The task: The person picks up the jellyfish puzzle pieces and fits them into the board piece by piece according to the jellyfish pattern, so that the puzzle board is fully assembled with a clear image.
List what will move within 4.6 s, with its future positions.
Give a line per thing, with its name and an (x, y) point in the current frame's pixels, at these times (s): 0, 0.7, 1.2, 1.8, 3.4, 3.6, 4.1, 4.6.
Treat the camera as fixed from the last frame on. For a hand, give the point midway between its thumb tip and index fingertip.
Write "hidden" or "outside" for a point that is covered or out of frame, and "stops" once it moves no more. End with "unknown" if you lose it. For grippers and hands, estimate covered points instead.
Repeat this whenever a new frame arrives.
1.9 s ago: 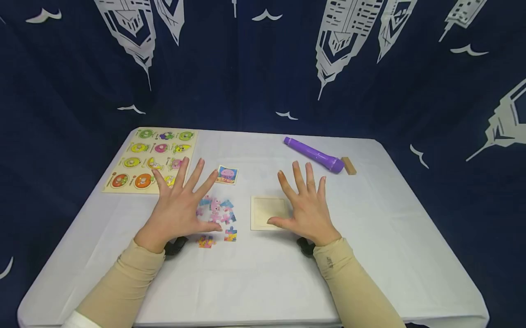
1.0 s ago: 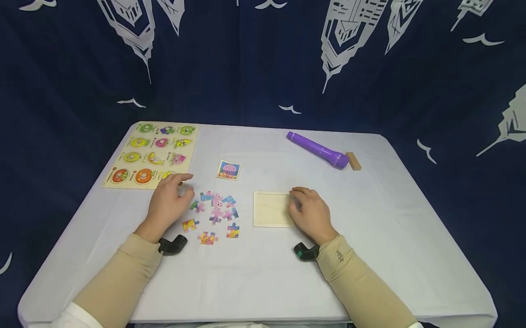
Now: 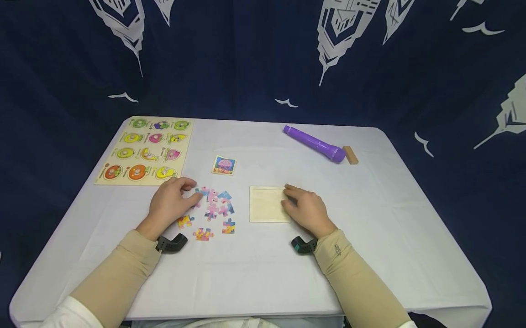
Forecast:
blue corner puzzle piece with pink patch: (224, 196) (224, 196) (226, 196) (226, 196) (237, 192) (260, 201) (276, 196) (277, 197)
left hand: (203, 190) (225, 193) (229, 195) (231, 197) (241, 187) (263, 194) (278, 191) (280, 191)

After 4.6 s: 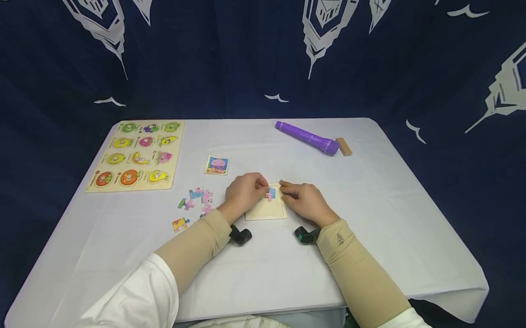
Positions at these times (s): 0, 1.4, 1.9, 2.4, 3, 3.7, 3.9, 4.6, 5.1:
left hand: (273, 188) (276, 194) (276, 194) (239, 176) (206, 196) (209, 199) (211, 199) (216, 196) (216, 193)

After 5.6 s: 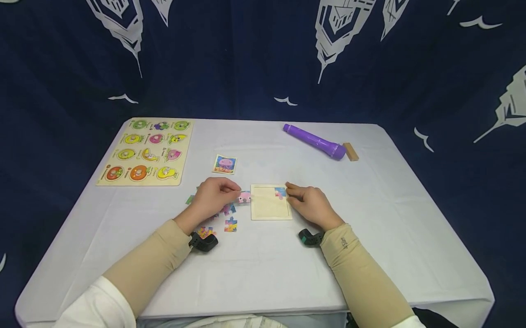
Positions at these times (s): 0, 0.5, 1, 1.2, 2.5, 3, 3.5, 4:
pink jellyfish face puzzle piece: (245, 197) (269, 192) stops
left hand: (246, 193) (269, 187) (271, 187) (272, 187) (244, 178) (198, 181) (206, 190) (207, 187)

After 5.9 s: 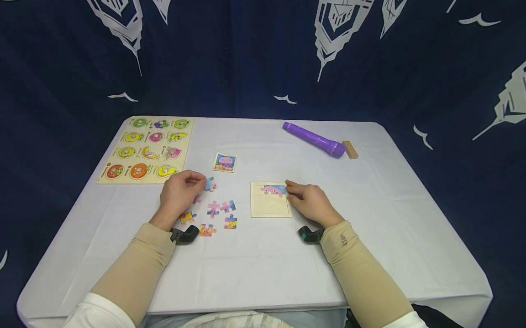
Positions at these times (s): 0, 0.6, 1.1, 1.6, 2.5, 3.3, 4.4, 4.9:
light blue corner puzzle piece: (210, 184) (210, 184) (215, 185) (242, 193) (261, 190) stops
left hand: (210, 180) (210, 180) (215, 182) (243, 187) (263, 185) (263, 185) (262, 179) (204, 165)

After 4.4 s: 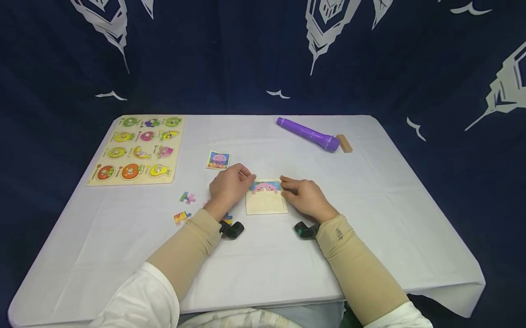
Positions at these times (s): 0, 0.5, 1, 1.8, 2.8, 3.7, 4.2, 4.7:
pink and dark blue edge puzzle piece: (223, 204) (223, 204) (223, 204) (223, 204) (225, 203) (225, 204) (226, 205) (234, 203)
left hand: (256, 176) (196, 164) (186, 185) (194, 191) (226, 202) (227, 204) (228, 201) (235, 200)

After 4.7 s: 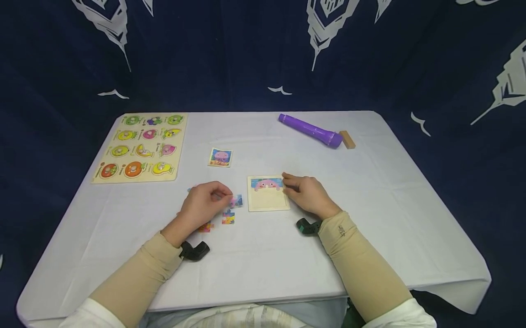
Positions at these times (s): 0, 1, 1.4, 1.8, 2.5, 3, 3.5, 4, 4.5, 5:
pink and dark blue edge puzzle piece: (236, 200) (276, 192) stops
left hand: (237, 198) (278, 188) (281, 187) (280, 188) (281, 188) (281, 187) (219, 173) (186, 177) (208, 191) (213, 203)

